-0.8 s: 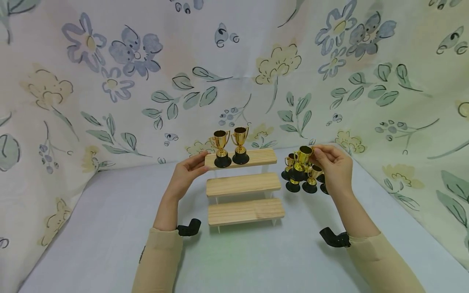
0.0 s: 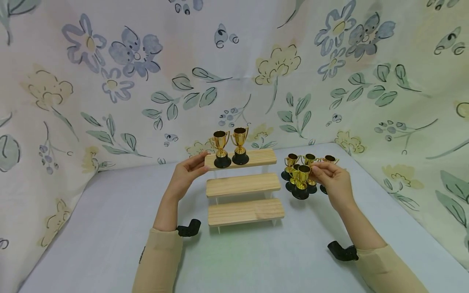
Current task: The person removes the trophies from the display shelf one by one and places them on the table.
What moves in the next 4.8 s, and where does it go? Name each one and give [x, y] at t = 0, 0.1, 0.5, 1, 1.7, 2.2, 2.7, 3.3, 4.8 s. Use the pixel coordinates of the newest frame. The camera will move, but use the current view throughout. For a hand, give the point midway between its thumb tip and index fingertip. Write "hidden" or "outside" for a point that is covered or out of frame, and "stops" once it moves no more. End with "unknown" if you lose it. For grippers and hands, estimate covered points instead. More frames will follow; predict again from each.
small yellow-gold trophy with black base: [302, 181] [300, 184] [297, 189] [297, 192] stops
right hand: [312, 167] [310, 169] [305, 175] [304, 177] [307, 179] [309, 178] [313, 172] [306, 152] [251, 125]

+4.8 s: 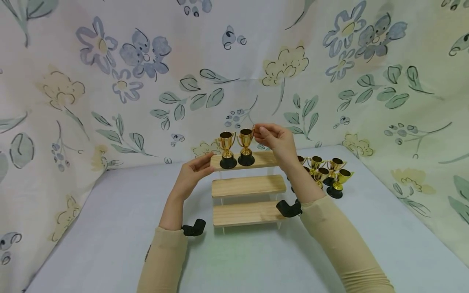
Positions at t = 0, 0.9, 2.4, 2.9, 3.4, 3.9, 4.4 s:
small gold trophy with black base: [246, 146] [246, 147] [281, 150] [302, 155] [322, 160] [335, 170] [333, 183]
right hand: [257, 126] [253, 128] [293, 133] [317, 139] [338, 145] [353, 156] [349, 171]

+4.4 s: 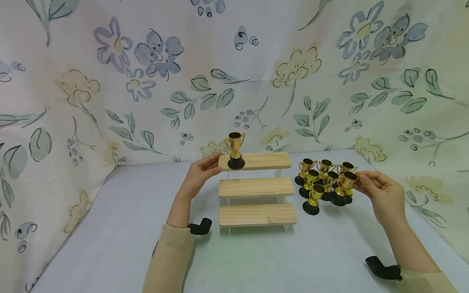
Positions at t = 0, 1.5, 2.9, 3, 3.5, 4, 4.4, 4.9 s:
small gold trophy with black base: [344, 188] [336, 199] stops
right hand: [360, 175] [349, 189] [349, 154] [335, 150] [276, 132] [252, 130] [246, 130] [243, 132]

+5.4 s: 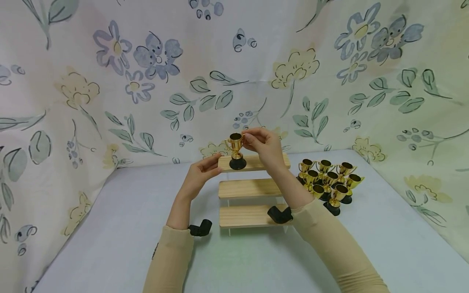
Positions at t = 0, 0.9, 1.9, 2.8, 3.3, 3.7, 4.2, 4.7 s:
small gold trophy with black base: [237, 151] [264, 150] [320, 154] [367, 168] [373, 181] [368, 189] [361, 198] [356, 202]
right hand: [244, 134] [275, 133] [338, 139] [390, 156] [396, 170] [388, 179] [378, 187] [373, 192]

